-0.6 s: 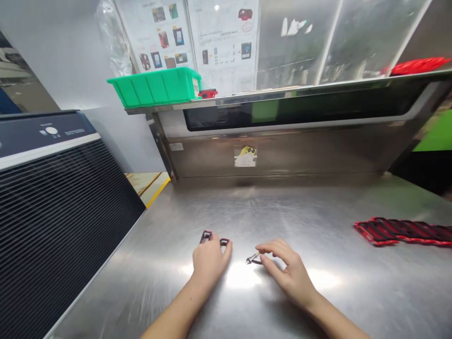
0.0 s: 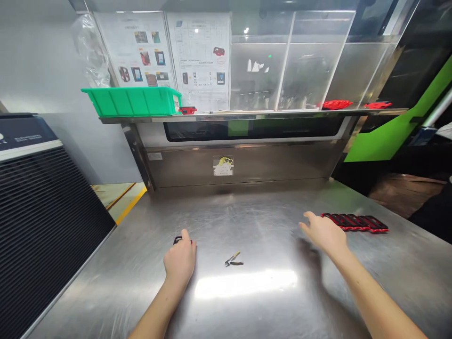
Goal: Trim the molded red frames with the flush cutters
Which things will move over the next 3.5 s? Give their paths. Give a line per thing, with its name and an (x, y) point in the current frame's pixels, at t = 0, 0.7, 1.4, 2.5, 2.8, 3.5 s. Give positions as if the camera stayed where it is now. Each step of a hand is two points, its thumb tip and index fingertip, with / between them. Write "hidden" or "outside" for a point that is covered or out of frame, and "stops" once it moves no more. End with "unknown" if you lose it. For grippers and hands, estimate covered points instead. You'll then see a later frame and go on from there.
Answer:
red and black molded frame: (195, 250) (186, 247) (186, 247) (186, 247) (186, 247) hidden
red and black molded frame: (301, 224) (289, 223) (308, 221) hidden hidden hidden
row of red and black molded frames: (355, 222) (355, 222) (355, 222) (338, 216) (316, 199) (288, 181)
left hand: (191, 243)/(186, 244) (214, 248)/(211, 256) (219, 251)/(215, 261) (325, 227)/(308, 211) (303, 209)/(292, 199) (272, 186)/(265, 179)
right hand: (304, 224)/(304, 220) (292, 228)/(294, 233) (309, 226)/(309, 230) (351, 219)/(352, 211) (325, 203)/(327, 197) (297, 184)/(297, 179)

